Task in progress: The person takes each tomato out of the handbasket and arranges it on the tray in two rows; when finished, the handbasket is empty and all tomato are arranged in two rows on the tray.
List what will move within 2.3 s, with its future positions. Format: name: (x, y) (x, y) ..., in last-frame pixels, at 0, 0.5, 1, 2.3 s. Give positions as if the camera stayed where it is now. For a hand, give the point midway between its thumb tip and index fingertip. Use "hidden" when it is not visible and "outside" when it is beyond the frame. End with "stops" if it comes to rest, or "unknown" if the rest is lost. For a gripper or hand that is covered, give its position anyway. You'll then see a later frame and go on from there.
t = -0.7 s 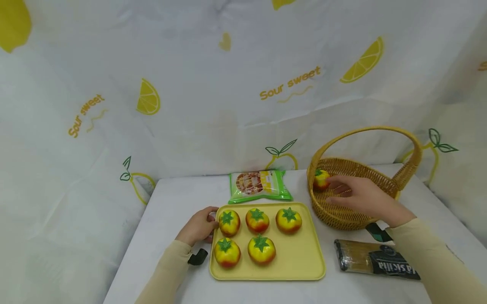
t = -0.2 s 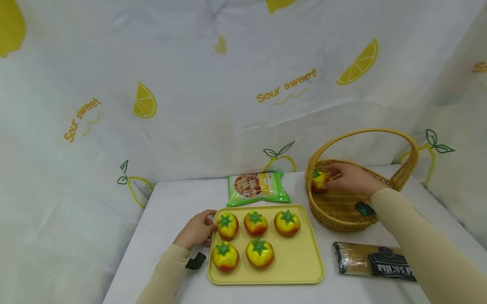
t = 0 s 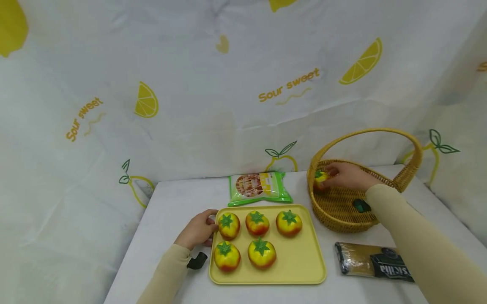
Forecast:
yellow-red toy tomato: (322, 180) (322, 180) (330, 183) (299, 249)
right hand: (328, 178) (324, 178) (335, 183) (304, 251)

